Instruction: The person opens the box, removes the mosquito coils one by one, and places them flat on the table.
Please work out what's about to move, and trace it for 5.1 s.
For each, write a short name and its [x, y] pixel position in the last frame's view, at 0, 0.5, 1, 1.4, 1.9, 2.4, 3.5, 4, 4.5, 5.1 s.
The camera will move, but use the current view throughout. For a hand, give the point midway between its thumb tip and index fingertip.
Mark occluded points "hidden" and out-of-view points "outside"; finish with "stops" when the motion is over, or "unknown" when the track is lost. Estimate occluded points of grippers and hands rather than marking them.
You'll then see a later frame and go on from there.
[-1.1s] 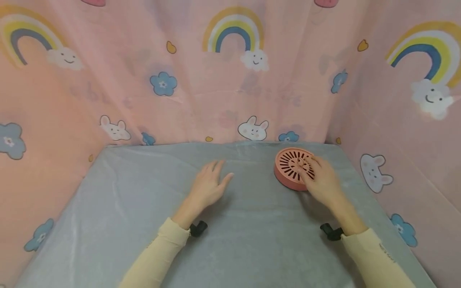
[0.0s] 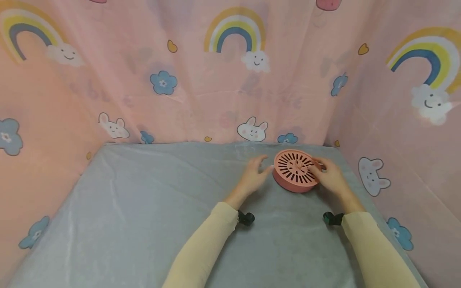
round pink box base: [295, 178] [297, 178] [296, 178] [291, 176] [277, 174] [260, 171] [227, 177] [224, 181] stops
round pink slotted lid: [297, 167] [298, 168] [297, 167] [291, 166] [278, 163] [261, 161] [228, 168] [224, 172] stops
left hand: [276, 160] [287, 166] [287, 166] [282, 163] [268, 159] [251, 156] [220, 162] [217, 167] stops
right hand: [316, 161] [315, 162] [315, 163] [310, 162] [297, 160] [282, 158] [250, 166] [246, 171] [246, 173] [248, 164]

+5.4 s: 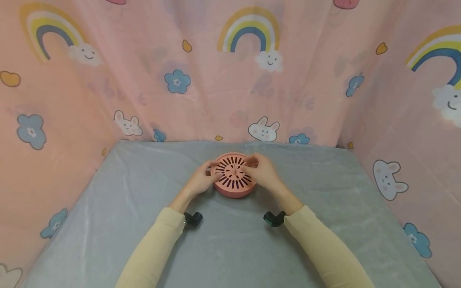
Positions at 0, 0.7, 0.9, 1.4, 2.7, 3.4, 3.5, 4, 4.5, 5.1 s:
round pink slotted lid: [234, 172] [233, 172] [234, 172] [239, 170] [267, 149] [264, 160] stops
right hand: [249, 164] [239, 164] [239, 165] [245, 162] [275, 141] [270, 152] [270, 152] [275, 151] [263, 150] [243, 158]

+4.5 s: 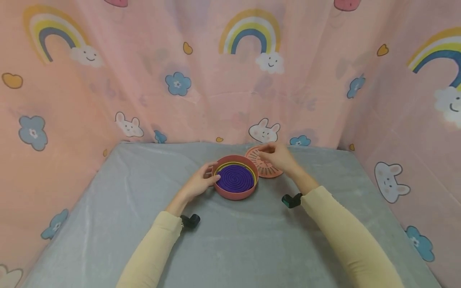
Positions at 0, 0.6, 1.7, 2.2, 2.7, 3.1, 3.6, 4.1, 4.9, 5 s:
purple mosquito coil: [235, 179] [235, 179] [234, 179] [236, 176] [237, 174] [244, 170] [267, 165] [295, 163] [305, 173] [305, 174]
right hand: [264, 151] [244, 160] [234, 169] [238, 165] [239, 161] [249, 155] [273, 150] [302, 149] [314, 161] [314, 162]

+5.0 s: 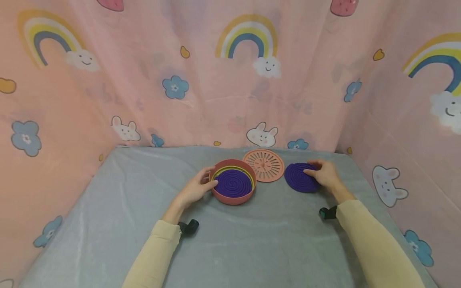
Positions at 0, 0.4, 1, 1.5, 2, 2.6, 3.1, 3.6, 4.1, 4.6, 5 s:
purple mosquito coil: [233, 183] [233, 183] [233, 183] [233, 183] [233, 183] [233, 183] [232, 183] [234, 181] [234, 181] [235, 178] [241, 173]
right hand: [312, 165] [313, 164] [301, 154] [277, 155] [252, 160] [236, 165] [233, 171] [234, 168] [236, 168] [239, 162] [246, 156]

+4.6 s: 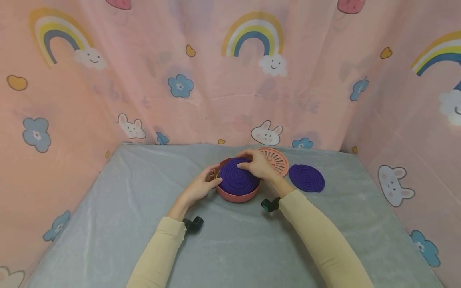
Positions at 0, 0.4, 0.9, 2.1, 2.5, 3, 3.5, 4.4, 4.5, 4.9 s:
purple mosquito coil: [240, 176] [245, 171] [267, 169] [335, 186] [346, 192] [346, 196] stops
right hand: [243, 160] [250, 155] [272, 153] [343, 169] [355, 176] [354, 181] [341, 172] [288, 164] [282, 164] [261, 162]

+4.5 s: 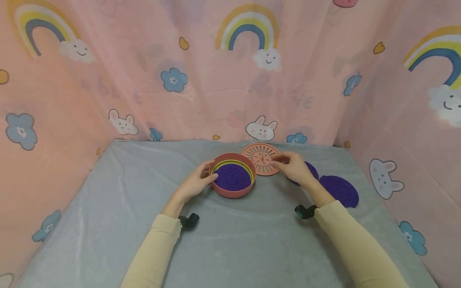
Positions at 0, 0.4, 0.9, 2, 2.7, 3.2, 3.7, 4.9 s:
purple mosquito coil: [233, 178] [233, 178] [233, 178] [232, 178] [234, 176] [234, 176] [235, 173] [274, 174]
right hand: [277, 159] [257, 158] [241, 159] [229, 166] [233, 163] [234, 163] [238, 157] [277, 156]

